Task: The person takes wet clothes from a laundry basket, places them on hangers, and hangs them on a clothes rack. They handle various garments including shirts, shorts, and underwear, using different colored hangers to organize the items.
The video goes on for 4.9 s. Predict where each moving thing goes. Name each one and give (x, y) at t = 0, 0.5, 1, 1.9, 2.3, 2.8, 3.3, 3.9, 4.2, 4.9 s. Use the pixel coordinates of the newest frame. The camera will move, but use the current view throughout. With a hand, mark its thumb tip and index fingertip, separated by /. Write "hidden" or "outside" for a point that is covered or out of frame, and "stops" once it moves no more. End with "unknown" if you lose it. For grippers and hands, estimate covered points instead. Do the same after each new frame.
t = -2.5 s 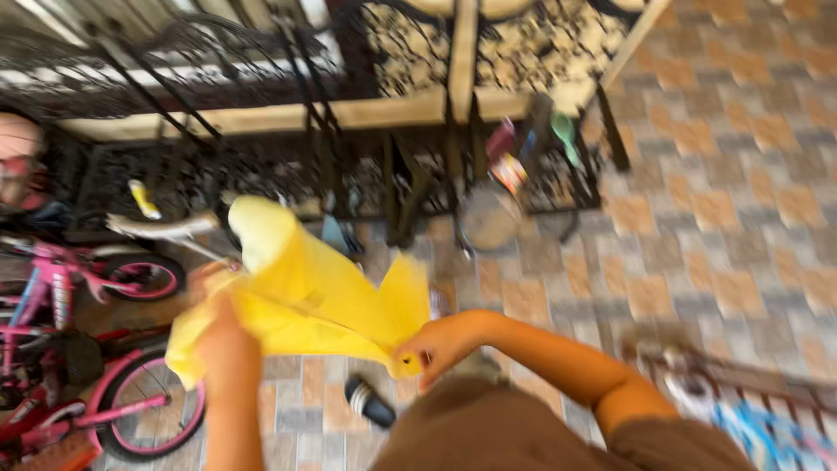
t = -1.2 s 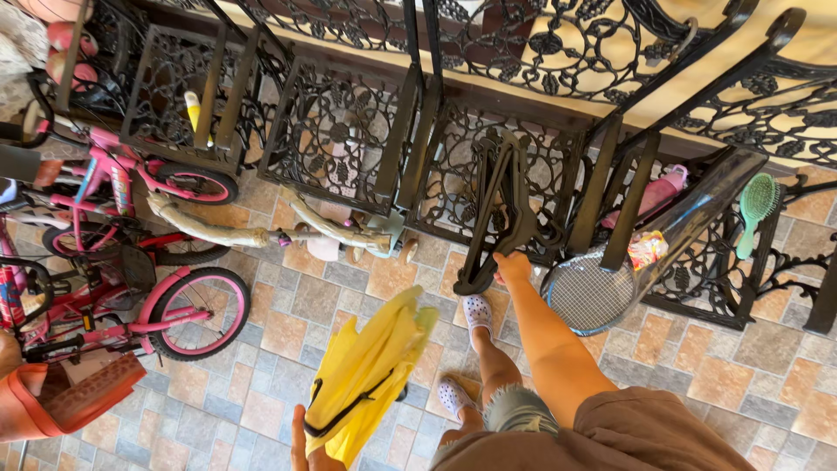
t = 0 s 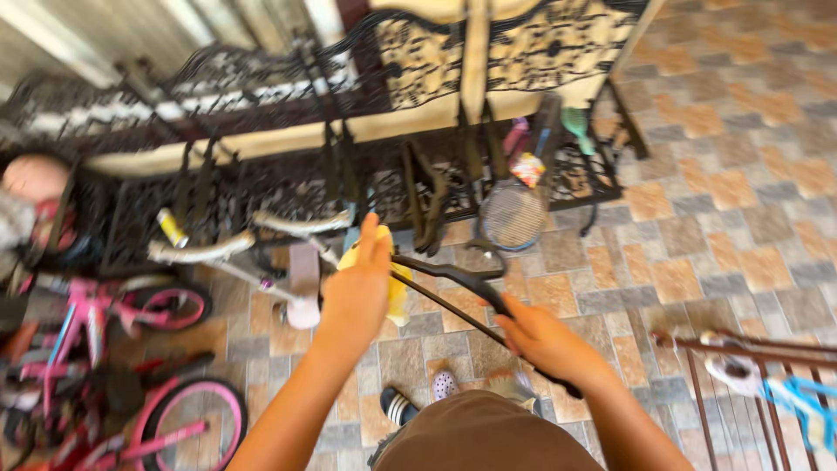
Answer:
yellow shorts with black stripe: (387, 272) (575, 419) outside outside outside outside outside outside outside hidden
black plastic hanger: (464, 298) outside outside outside outside hidden outside outside hidden hidden
left hand: (374, 275)/(378, 241) (597, 407)/(606, 375) outside outside outside outside outside outside outside unknown
right hand: (497, 322)/(490, 316) (658, 434)/(647, 426) outside outside outside outside outside outside unknown

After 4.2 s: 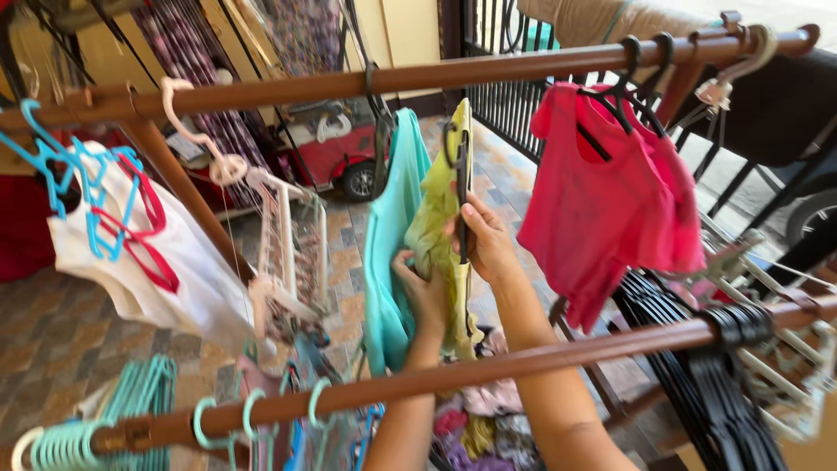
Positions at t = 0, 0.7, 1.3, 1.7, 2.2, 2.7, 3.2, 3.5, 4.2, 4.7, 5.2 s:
yellow shorts with black stripe: (442, 235) (406, 227) (435, 303) stops
black plastic hanger: (462, 183) (404, 132) hidden hidden hidden hidden hidden hidden hidden hidden hidden
light pink underwear: (494, 379) (494, 379) (494, 379) (494, 379) (505, 362) (513, 379) (529, 399) (503, 446) (452, 441) outside outside
turquoise shirt on hanger: (392, 242) (356, 209) (314, 235) (392, 301) stops
left hand: (435, 263)/(410, 252) (367, 178)/(351, 165) (377, 260)/(361, 245) (476, 398)/(476, 391) (505, 413)/(499, 413) (534, 456)/(528, 452) (506, 380)/(508, 377) (485, 411)/(483, 408) (420, 422)/(423, 404) outside outside
right hand: (466, 206)/(453, 187) (415, 141)/(395, 135) (446, 200)/(445, 185) (519, 368)/(519, 361) (536, 399)/(535, 399) (521, 397)/(523, 399) (547, 409)/(543, 412) (508, 394)/(511, 398) (496, 370)/(491, 360) (526, 347)/(518, 344) outside/(463, 450)

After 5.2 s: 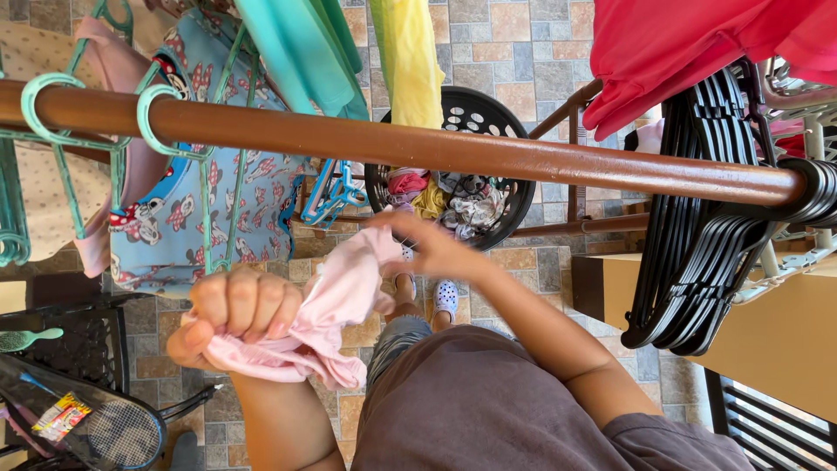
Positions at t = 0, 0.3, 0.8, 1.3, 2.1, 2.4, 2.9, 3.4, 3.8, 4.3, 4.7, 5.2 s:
light pink underwear: (320, 307) (371, 266) (193, 257) (181, 345) outside outside outside outside outside outside outside outside
black plastic hanger: hidden hidden hidden hidden hidden hidden hidden hidden hidden (724, 266) (715, 291) outside
left hand: (201, 322)/(220, 325) (336, 279)/(302, 270) (255, 262)/(198, 223) (138, 355)/(90, 365) outside outside outside/(235, 455) (259, 439)/(264, 423) (295, 442)/(301, 435) (446, 469)/(460, 467) (489, 442)/(505, 436) (551, 412)/(569, 396)
right hand: (399, 266)/(378, 238) (412, 244)/(391, 239) (399, 253)/(371, 210) (388, 264)/(394, 240) (391, 286)/(393, 265) (286, 436)/(261, 409) (362, 431)/(360, 425) (482, 382)/(500, 389) (428, 423)/(429, 414) (692, 284)/(711, 295) (693, 293)/(707, 306) outside

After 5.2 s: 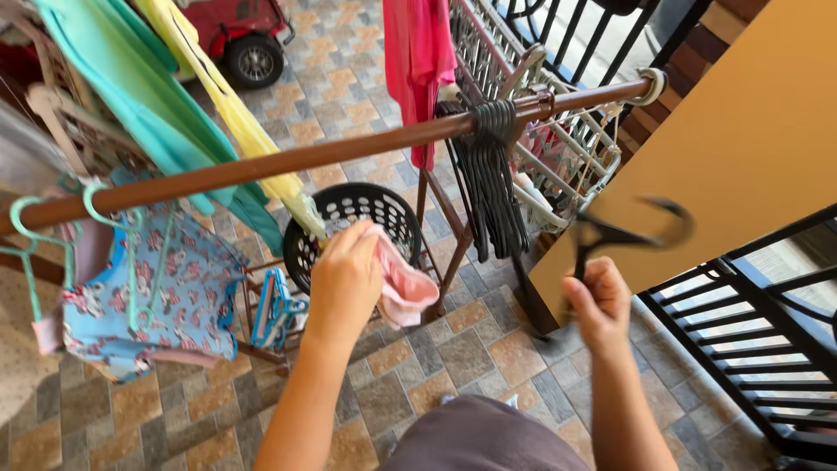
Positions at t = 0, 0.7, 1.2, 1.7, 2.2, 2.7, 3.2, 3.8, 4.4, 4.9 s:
light pink underwear: (403, 285) (419, 294) (432, 321) (377, 258) (363, 193) (410, 310) (416, 216) (421, 207) stops
black plastic hanger: (588, 255) (417, 262) (409, 282) (400, 165) (439, 98) (410, 234) (433, 159) (443, 165) stops
grey shorts with black drawstring: (356, 235) (356, 235) (356, 235) (356, 235) (356, 235) (356, 235) (356, 235) (356, 235) (356, 249) (321, 225)
left hand: (374, 250)/(377, 233) (298, 232)/(302, 214) (329, 248)/(335, 239) (354, 351)/(346, 303) (251, 287)/(251, 253) (355, 314)/(374, 293) (360, 321)/(361, 308) (309, 300)/(308, 301) (307, 313)/(305, 297) (320, 237)/(310, 224)
right hand: (565, 275)/(574, 274) (475, 294)/(472, 278) (447, 317)/(429, 305) (407, 239)/(379, 228) (401, 177)/(393, 144) (417, 255)/(416, 235) (417, 182)/(419, 161) (379, 212)/(374, 203) (330, 273)/(329, 263) (293, 205)/(288, 196)

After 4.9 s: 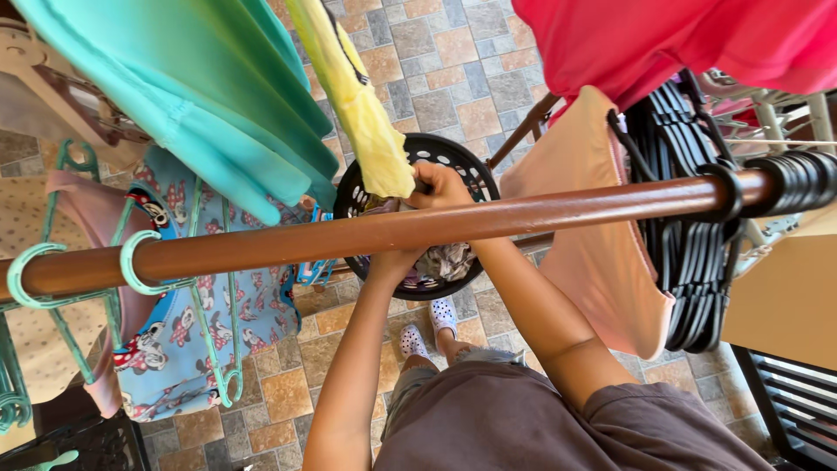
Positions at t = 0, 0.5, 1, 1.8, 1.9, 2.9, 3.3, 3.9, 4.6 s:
grey shorts with black drawstring: (418, 203) (423, 179) (453, 243) (594, 451) outside outside outside outside outside
left hand: (423, 229)/(412, 208) (404, 191)/(399, 177) (318, 208)/(319, 197) (421, 200)/(417, 220) (436, 213)/(429, 230) (473, 294)/(480, 251) outside outside outside
right hand: (406, 197)/(401, 185) (442, 211)/(439, 182) (447, 223)/(456, 177) outside outside outside outside outside outside

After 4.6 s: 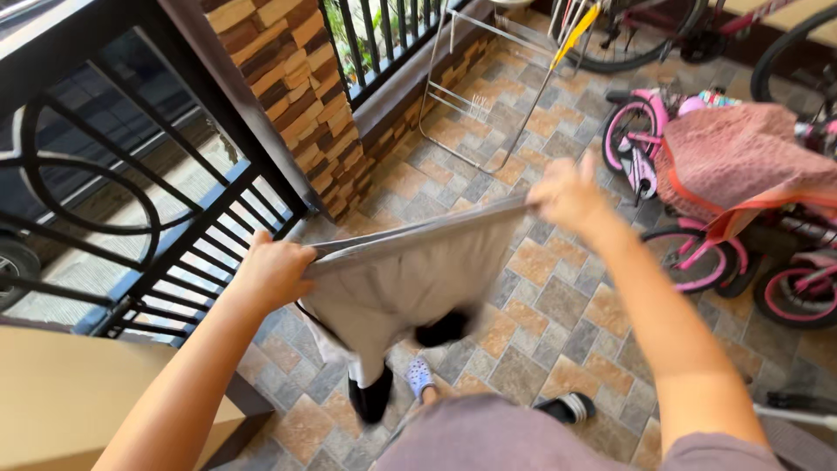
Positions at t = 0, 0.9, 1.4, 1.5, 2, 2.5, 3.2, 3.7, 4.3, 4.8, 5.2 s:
grey shorts with black drawstring: (405, 294) (352, 223) (362, 58) outside outside outside (392, 30) outside outside outside (384, 77)
left hand: (310, 289)/(301, 273) (256, 167)/(272, 160) outside outside outside outside outside outside outside outside (325, 51)/(334, 47)
right hand: (534, 212)/(530, 206) (480, 180)/(461, 178) outside outside outside unknown

